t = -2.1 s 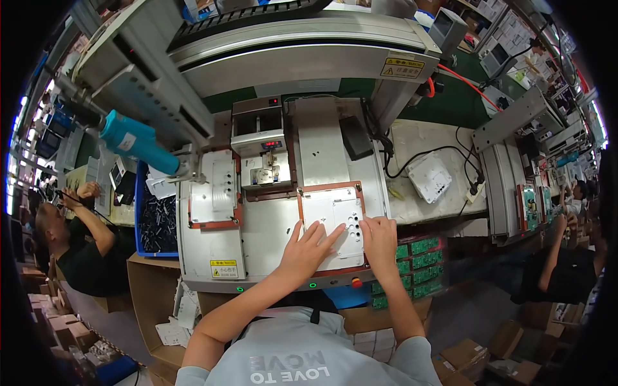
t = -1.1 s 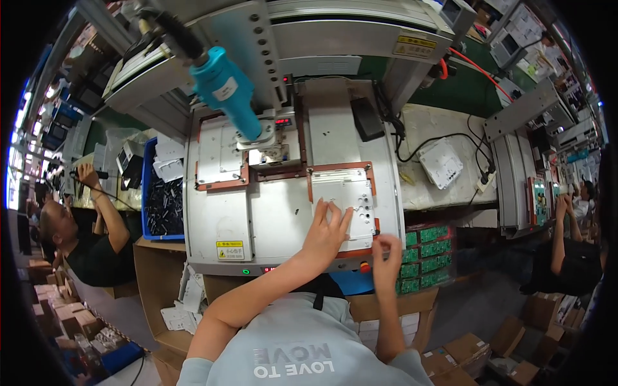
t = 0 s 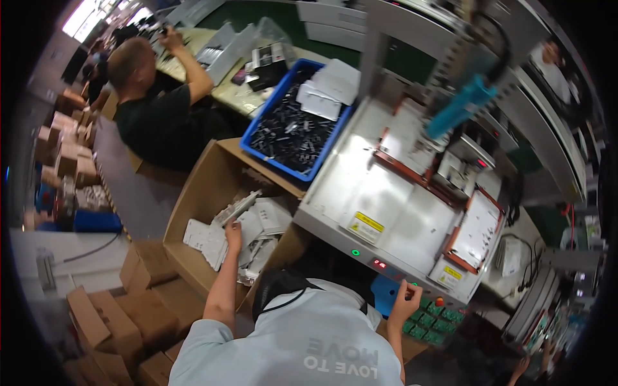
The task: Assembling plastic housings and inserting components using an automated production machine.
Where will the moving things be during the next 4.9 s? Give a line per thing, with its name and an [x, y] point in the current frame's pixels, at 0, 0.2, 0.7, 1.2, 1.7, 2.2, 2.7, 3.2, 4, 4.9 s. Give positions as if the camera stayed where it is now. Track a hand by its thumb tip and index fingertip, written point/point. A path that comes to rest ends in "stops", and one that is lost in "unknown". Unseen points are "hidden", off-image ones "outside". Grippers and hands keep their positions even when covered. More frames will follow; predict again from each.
white ribbed plastic housing: [273, 216] [273, 216] [276, 221] [266, 209] [249, 202] [231, 189] [214, 205] [221, 208] [325, 218] [246, 222]
left hand: [237, 221]/[234, 215] [251, 223]/[250, 214] [261, 224]/[268, 215] [254, 214]/[258, 206] [235, 211]/[234, 207] [212, 197]/[220, 191] [213, 197]/[226, 194] [216, 199]/[235, 198] [297, 211]/[305, 205] [195, 215]/[231, 188]
right hand: [405, 281]/[406, 286] [368, 261]/[372, 263] [277, 225]/[281, 222] [272, 240]/[276, 237] [277, 247]/[280, 244] [290, 251]/[295, 249] [296, 255]/[301, 253] [300, 259]/[304, 256] [349, 247]/[347, 236] [281, 248]/[274, 239]

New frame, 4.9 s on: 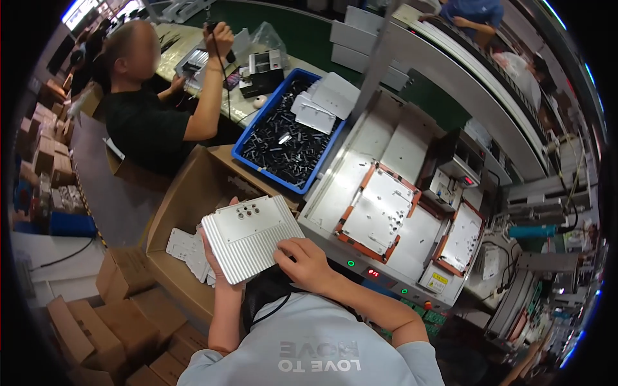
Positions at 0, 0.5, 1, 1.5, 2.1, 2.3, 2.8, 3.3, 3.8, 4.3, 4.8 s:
white ribbed plastic housing: [253, 237] [237, 239] [244, 234] [255, 230] [254, 230] [255, 229] [251, 227] [269, 227] [296, 244] [351, 271] [359, 276]
white cover plate: [315, 118] [315, 118] [315, 118] [315, 118] [315, 118] [315, 118] [315, 121] [264, 197] [326, 241] [377, 262] [385, 265]
small black plastic insert: hidden hidden [296, 148] [254, 209] [254, 212] [252, 209] [246, 208] hidden hidden hidden hidden
left hand: [196, 229]/[233, 201] [218, 244]/[220, 233] [218, 234]/[221, 229] [241, 228]/[245, 219] [236, 229]/[241, 220] [232, 229]/[237, 221] [221, 224]/[229, 222] [234, 207]/[254, 207] [279, 203]/[299, 215] [351, 236]/[353, 238] [366, 250]/[365, 247]
right hand: [285, 262]/[279, 253] [295, 168]/[297, 165] [294, 155]/[296, 151] [267, 213]/[259, 204] [259, 209]/[261, 198] [283, 155]/[285, 147] [328, 119]/[327, 113] [292, 207]/[278, 200] [347, 237]/[335, 235] [388, 261]/[378, 250] [385, 268]/[391, 242]

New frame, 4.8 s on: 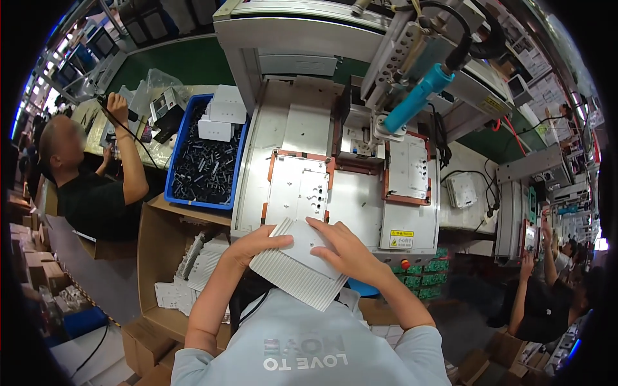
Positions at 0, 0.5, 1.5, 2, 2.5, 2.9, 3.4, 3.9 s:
white ribbed plastic housing: [297, 267] [296, 272] [289, 281] [287, 282] [280, 277] [282, 277] [272, 275] [204, 205]
white cover plate: [313, 248] [306, 258] [294, 267] [290, 270] [284, 271] [283, 273] [266, 266] [196, 194]
left hand: [292, 240]/[299, 235] [286, 259]/[291, 243] [273, 276]/[275, 255] [271, 280]/[273, 256] [271, 287]/[272, 255] [272, 287]/[274, 257] [261, 283]/[263, 255] [193, 222]/[199, 213]
right hand: [317, 250]/[313, 223] [307, 260]/[310, 242] [294, 272]/[295, 251] [294, 276]/[293, 254] [293, 279]/[291, 257] [296, 280]/[292, 260] [287, 271]/[282, 246] [443, 217]/[443, 211]

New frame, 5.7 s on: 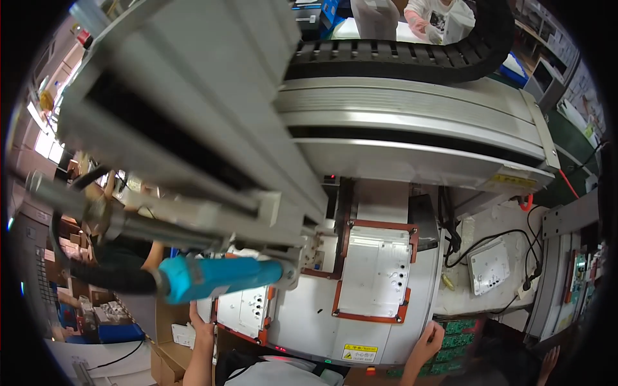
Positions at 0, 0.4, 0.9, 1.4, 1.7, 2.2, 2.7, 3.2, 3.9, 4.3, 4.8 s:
white ribbed plastic housing: [204, 307] [201, 285] [184, 295] [186, 278] [200, 264] [200, 258] [206, 253] [202, 252] [196, 259] stops
white cover plate: hidden [193, 279] [176, 290] [179, 270] [192, 257] [191, 252] [196, 250] [193, 249] [189, 255] stops
left hand: [193, 299]/[201, 296] [195, 294]/[203, 285] [181, 301]/[186, 295] [181, 282]/[187, 272] [196, 268]/[197, 259] [196, 262]/[201, 258] [201, 261]/[207, 274] [191, 264]/[200, 277] [188, 269]/[195, 276] [189, 274]/[196, 280] [194, 288]/[199, 291]
right hand: [433, 325]/[432, 326] [433, 329]/[440, 323] [263, 339]/[262, 334] [227, 341]/[225, 336] [240, 349]/[239, 344] [246, 350]/[245, 345] [239, 344]/[239, 339] [418, 362]/[425, 359] [425, 340]/[427, 340] [435, 303]/[443, 299] [448, 298]/[453, 289]

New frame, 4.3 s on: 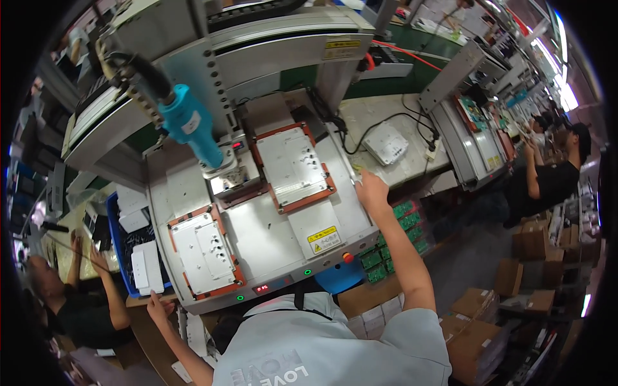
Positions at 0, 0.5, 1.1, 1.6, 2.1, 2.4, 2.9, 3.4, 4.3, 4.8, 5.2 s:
small black plastic insert: hidden hidden hidden hidden hidden [179, 232] [302, 237] [356, 171] [362, 172] [361, 172] [291, 203]
metal tweezers: hidden hidden hidden hidden hidden hidden hidden hidden hidden [367, 194] [263, 256]
left hand: [150, 289]/[160, 295] [162, 298]/[167, 299] [153, 232]/[152, 231] [161, 236]/[158, 236] [138, 228]/[137, 230] [167, 237]/[167, 235] [286, 251]/[287, 242] [290, 266]/[294, 258] [334, 237]/[332, 221] [370, 195]/[370, 198] [262, 248]/[266, 239]
right hand: [360, 184]/[364, 179] [369, 179]/[368, 172] [374, 209]/[377, 204] [362, 246]/[366, 242] [355, 240]/[357, 235] [254, 249]/[254, 237] [313, 232]/[311, 230] [356, 171]/[358, 170] [364, 172]/[368, 172] [372, 177]/[373, 171] [300, 201]/[297, 197]

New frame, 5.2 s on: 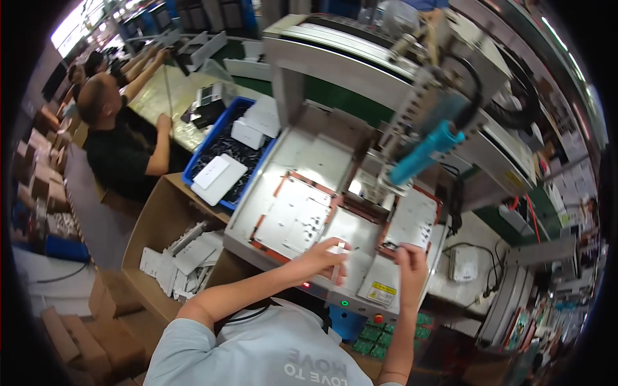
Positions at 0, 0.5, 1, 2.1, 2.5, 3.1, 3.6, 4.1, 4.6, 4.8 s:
small black plastic insert: [394, 247] [242, 149] hidden hidden hidden hidden hidden hidden hidden hidden
metal tweezers: [338, 262] [223, 253] [220, 238] [219, 264] [219, 263] [243, 263] [272, 263] [341, 256] [323, 277] [349, 262]
left hand: [346, 257]/[350, 253] [217, 238]/[223, 234] [217, 227]/[224, 225] [211, 246]/[221, 244] [210, 245]/[220, 242] [219, 272]/[230, 261] [241, 261]/[248, 250] [244, 236]/[242, 223] [253, 219]/[258, 210] [253, 220]/[257, 211]
right hand: [402, 251]/[402, 247] [236, 153]/[241, 146] [266, 226]/[265, 223] [435, 157]/[423, 147] [455, 141]/[445, 135] [280, 315]/[288, 297] [283, 292]/[287, 288] [330, 275]/[334, 272] [327, 288]/[326, 283] [342, 277]/[341, 276]

